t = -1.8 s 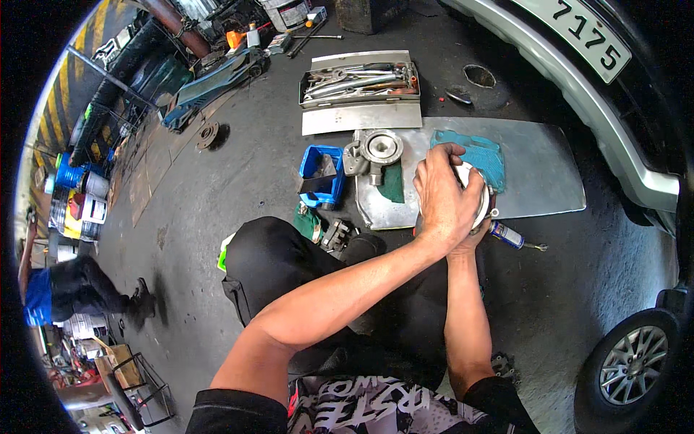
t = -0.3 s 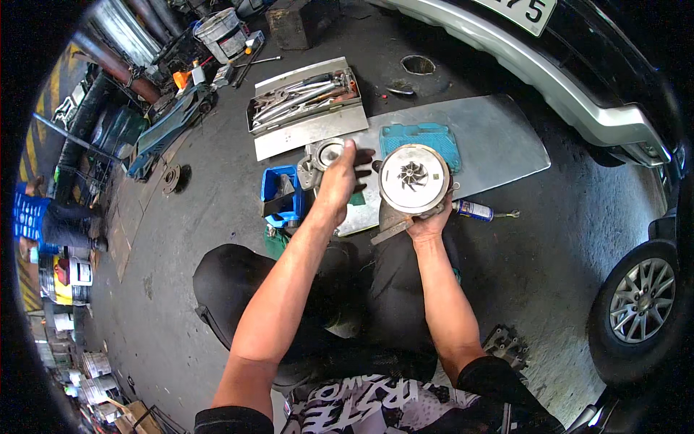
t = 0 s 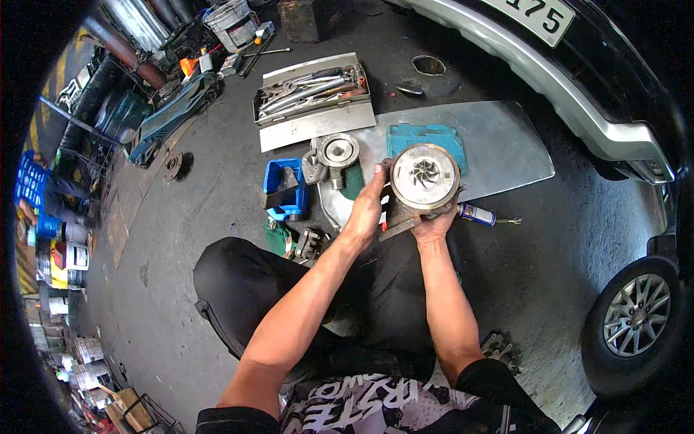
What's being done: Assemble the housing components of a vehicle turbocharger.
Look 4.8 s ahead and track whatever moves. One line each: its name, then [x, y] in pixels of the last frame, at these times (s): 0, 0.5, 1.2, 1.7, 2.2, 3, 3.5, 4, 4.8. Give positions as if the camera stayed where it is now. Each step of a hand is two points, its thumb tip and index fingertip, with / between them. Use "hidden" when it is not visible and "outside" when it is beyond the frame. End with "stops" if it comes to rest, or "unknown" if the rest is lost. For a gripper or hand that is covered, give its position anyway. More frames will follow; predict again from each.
turbocharger core with rusty turbine housing: [423, 182] [432, 181] [432, 183] [429, 181] [427, 181] [427, 176] [427, 174] [434, 169] [392, 195]
left hand: [380, 166]/[394, 166] [400, 187]/[401, 166] [402, 188]/[398, 161] [407, 189]/[396, 164] [444, 195]/[397, 153] [446, 180]/[411, 146] [444, 172]/[419, 149] [443, 168]/[422, 147] [366, 168]/[369, 172]
right hand: [457, 185]/[435, 164] [454, 183]/[436, 165] [455, 183]/[435, 165] [457, 184]/[434, 165] [461, 186]/[432, 162] [452, 183]/[432, 166] [453, 183]/[432, 164] [452, 181]/[433, 160] [410, 169]/[395, 172]

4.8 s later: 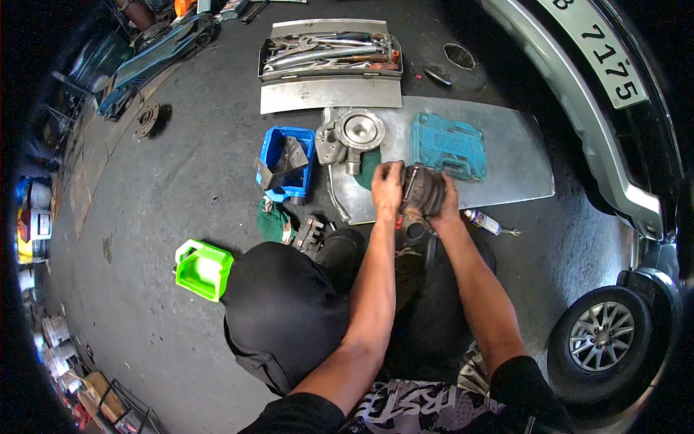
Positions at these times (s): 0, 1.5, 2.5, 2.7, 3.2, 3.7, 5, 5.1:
turbocharger core with rusty turbine housing: [420, 195] [414, 190] [339, 160] [294, 197] [268, 248] [369, 191] [411, 181] [411, 181]
left hand: [398, 161]/[396, 163] [406, 161]/[386, 164] [324, 115]/[306, 119] [268, 160]/[266, 160] [238, 219]/[244, 218] [363, 157]/[346, 155] [384, 125]/[366, 126] [376, 122]/[362, 124]
right hand: [444, 171]/[426, 170] [429, 184]/[418, 177] [363, 136]/[349, 131] [316, 166]/[315, 159] [278, 217]/[286, 215] [390, 175]/[376, 174] [476, 170]/[471, 167] [489, 181]/[486, 176]

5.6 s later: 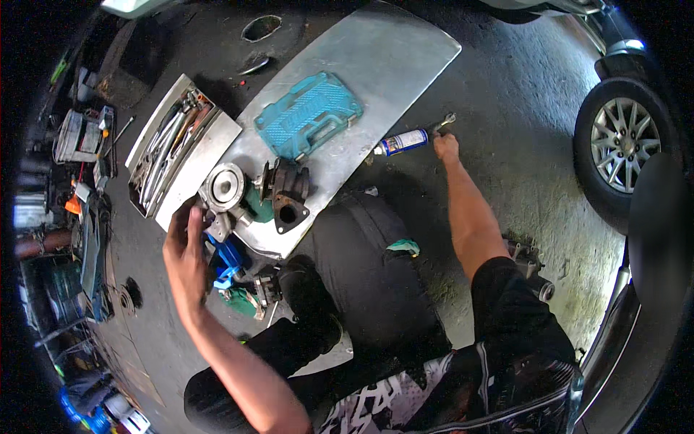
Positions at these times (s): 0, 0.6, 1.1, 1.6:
metal ratchet wrench with socket: [440, 125] [439, 110] [152, 254] [171, 243]
left hand: [196, 212]/[196, 203] [193, 318]/[177, 299] [155, 241]/[174, 228] [175, 241]/[172, 235]
right hand: [434, 132]/[442, 136] [441, 111]/[436, 116] [201, 292]/[190, 272] [265, 259]/[274, 256]

